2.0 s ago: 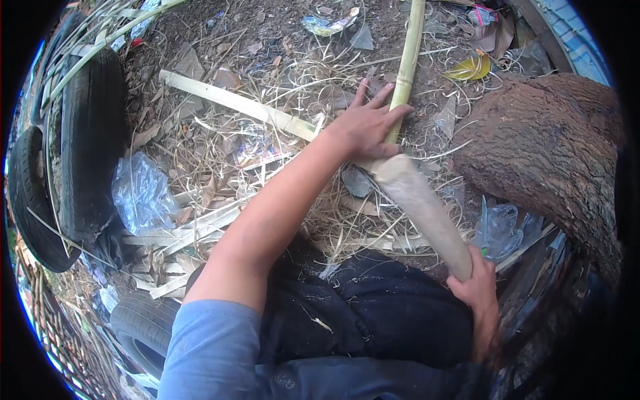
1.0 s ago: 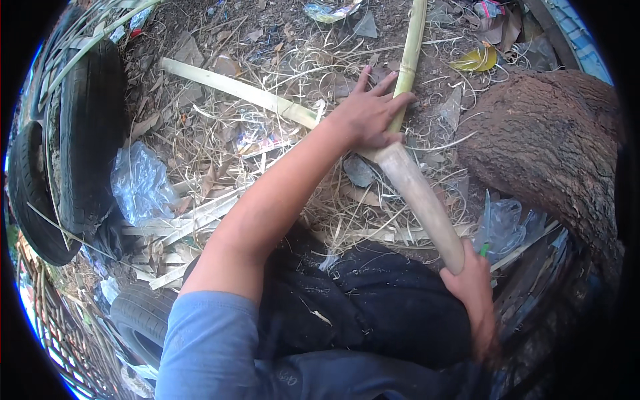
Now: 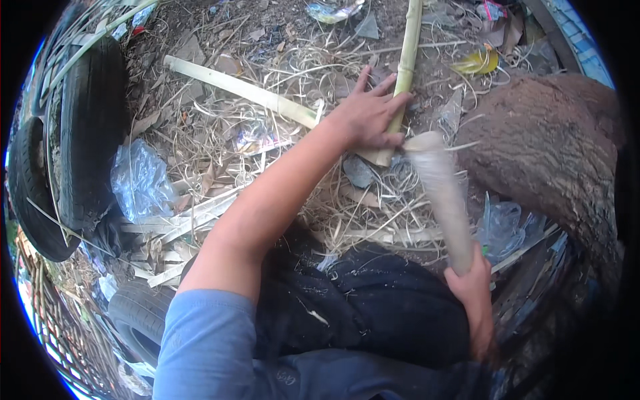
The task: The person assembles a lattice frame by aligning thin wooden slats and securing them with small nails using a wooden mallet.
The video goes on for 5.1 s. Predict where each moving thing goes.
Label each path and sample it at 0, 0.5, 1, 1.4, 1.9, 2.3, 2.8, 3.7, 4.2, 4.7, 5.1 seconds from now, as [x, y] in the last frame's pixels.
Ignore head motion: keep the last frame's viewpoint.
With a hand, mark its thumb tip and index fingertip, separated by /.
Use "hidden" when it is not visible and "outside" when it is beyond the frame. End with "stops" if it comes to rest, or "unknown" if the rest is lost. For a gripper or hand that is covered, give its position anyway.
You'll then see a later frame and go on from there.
thick bamboo mallet: [446, 203] [472, 198] [490, 211] [485, 256] hidden hidden hidden [475, 300] stops
pale flat bamboo slat: [268, 99] [268, 99] [268, 99] [268, 99] [271, 102] [258, 119] [257, 120] [230, 137] [235, 135] [240, 139] [241, 117]
greenish split bamboo slat: [406, 65] [405, 65] [411, 56] [437, 68] [409, 55] [411, 50] [410, 45] [391, 40] [395, 39] [395, 40] [381, 41]
left hand: [407, 134]/[411, 94] [401, 133]/[404, 97] [408, 132]/[416, 89] [360, 177]/[359, 137] [340, 142]/[355, 120] [341, 138]/[349, 120] [342, 140]/[341, 121] [336, 153]/[310, 133] [349, 142]/[317, 129] [350, 141]/[317, 131] [348, 150]/[326, 126]
right hand: [454, 267]/[465, 243] [459, 265]/[476, 242] [470, 262]/[484, 243] [466, 260]/[483, 244] [391, 118]/[405, 118] [395, 105]/[394, 112] [398, 104]/[393, 106] [371, 96]/[366, 97] [379, 92]/[373, 93] [379, 94]/[374, 94] [380, 98]/[374, 96]

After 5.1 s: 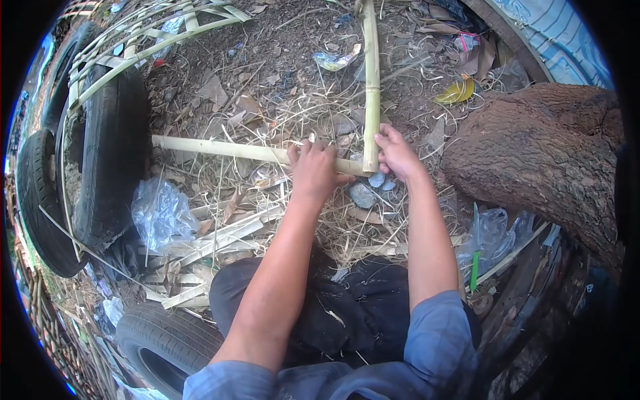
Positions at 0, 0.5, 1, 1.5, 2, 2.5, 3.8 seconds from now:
thick bamboo mallet: [460, 263] [460, 263] [460, 263] [460, 263] [460, 263] hidden [402, 207]
left hand: [350, 179]/[330, 160] [349, 178]/[333, 155] [346, 172]/[340, 142] [345, 171]/[348, 155] [350, 175]/[364, 147] [355, 168]/[366, 149] [359, 170]/[365, 148]
right hand: [374, 133]/[368, 133] [370, 133]/[364, 132] [370, 134]/[365, 132] [370, 129]/[365, 129] [369, 129]/[363, 128] [404, 148]/[414, 133] [445, 254]/[457, 226]

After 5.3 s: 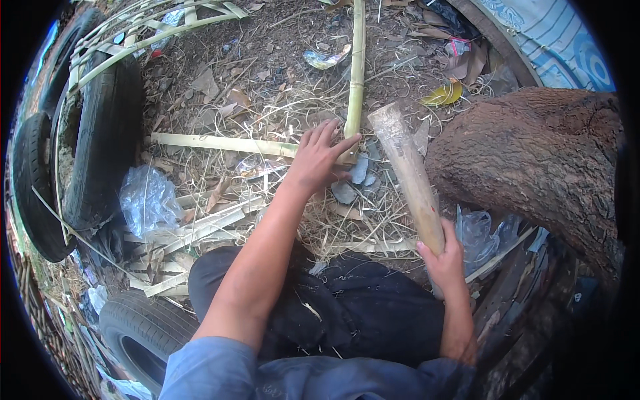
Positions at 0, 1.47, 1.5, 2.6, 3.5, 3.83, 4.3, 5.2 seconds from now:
thick bamboo mallet: [413, 188] [392, 197] [391, 196] [396, 197] [393, 195] [411, 188] [410, 189] [399, 192]
left hand: [347, 177]/[361, 135] [345, 170]/[348, 137] [345, 170]/[348, 138] [345, 170]/[348, 145] [347, 174]/[355, 140] stops
right hand: [419, 243]/[437, 218] [414, 248]/[428, 221] [415, 249]/[429, 222] [415, 255]/[431, 224] [421, 253]/[436, 221] [425, 252]/[442, 219] [422, 266]/[446, 229] [413, 259]/[433, 224]

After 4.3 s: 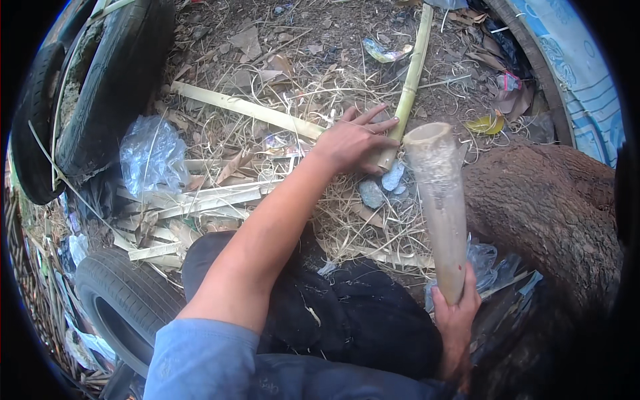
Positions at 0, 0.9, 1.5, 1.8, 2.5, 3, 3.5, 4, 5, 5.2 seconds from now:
thick bamboo mallet: [443, 210] [432, 210] [417, 214] [419, 216] [446, 205] [423, 210] [439, 209] [427, 207] [422, 210] [428, 203]
right hand: [432, 287]/[464, 256] [425, 278]/[453, 248] [425, 274]/[447, 247] [421, 274]/[444, 247] [428, 268]/[453, 243] [427, 277]/[454, 249] [436, 280]/[463, 254] [435, 270]/[456, 240] [437, 272]/[459, 239] [438, 268]/[460, 236]

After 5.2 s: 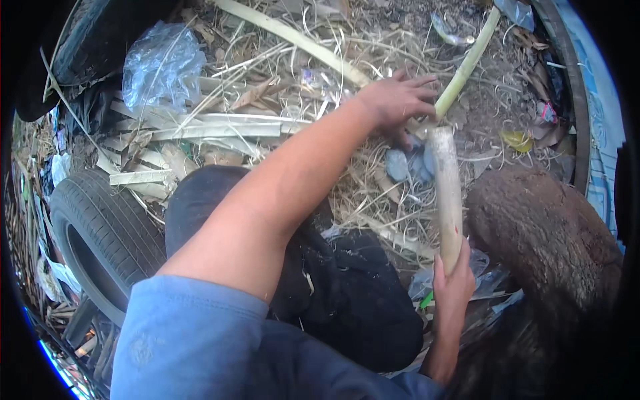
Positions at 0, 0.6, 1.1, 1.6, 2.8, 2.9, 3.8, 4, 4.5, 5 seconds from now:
thick bamboo mallet: [448, 200] [483, 201] [450, 202] [466, 205] [445, 206] [449, 213] [459, 228] [454, 230] [442, 229] [435, 226]
pale flat bamboo slat: [320, 53] [334, 53] [331, 57] [329, 58] [337, 60] [328, 62] [327, 50] [321, 38] [97, 241] outside
greenish split bamboo slat: [463, 72] [463, 72] [463, 72] [463, 72] [463, 72] [463, 72] [470, 76] [482, 72] [539, 141] [443, 334]
left hand: [406, 153]/[437, 121] [411, 149]/[440, 119] [410, 150]/[438, 120] [409, 155]/[443, 122] [408, 154]/[444, 122] [405, 155]/[441, 123] [388, 117]/[401, 95] [403, 97]/[409, 81] unknown
right hand: [439, 268]/[468, 243] [442, 272]/[475, 247] [446, 275]/[479, 257] [445, 279]/[482, 260] [437, 272]/[464, 252] [436, 271]/[461, 251] [444, 268]/[467, 259] [440, 268]/[460, 257] [433, 263]/[457, 253] [422, 372]/[517, 390]

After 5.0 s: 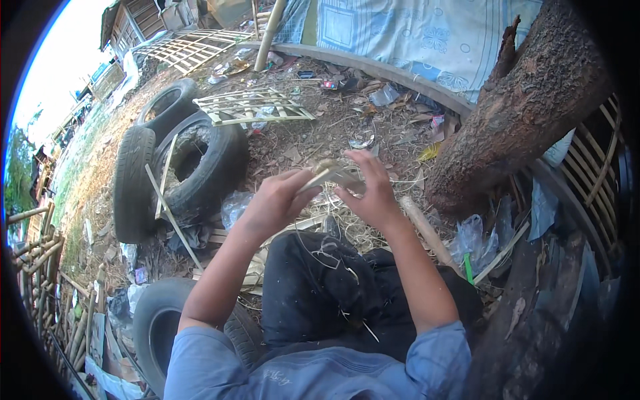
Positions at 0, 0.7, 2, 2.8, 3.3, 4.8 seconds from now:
pale flat bamboo slat: [308, 184] [269, 218] [329, 206] [361, 223] [386, 225] [363, 300]
greenish split bamboo slat: [347, 180] [332, 200] [322, 118] [322, 153] [330, 160] [328, 194]
left hand: [316, 192]/[312, 184] [273, 231]/[269, 216] [283, 134]/[278, 133] [293, 186]/[286, 188] [306, 194]/[305, 200] [302, 242]/[304, 258]
right hand: [345, 184]/[351, 156] [328, 207]/[329, 198] [346, 180]/[356, 157] [432, 263]/[434, 249] [459, 255]/[465, 244] [439, 284]/[443, 260]

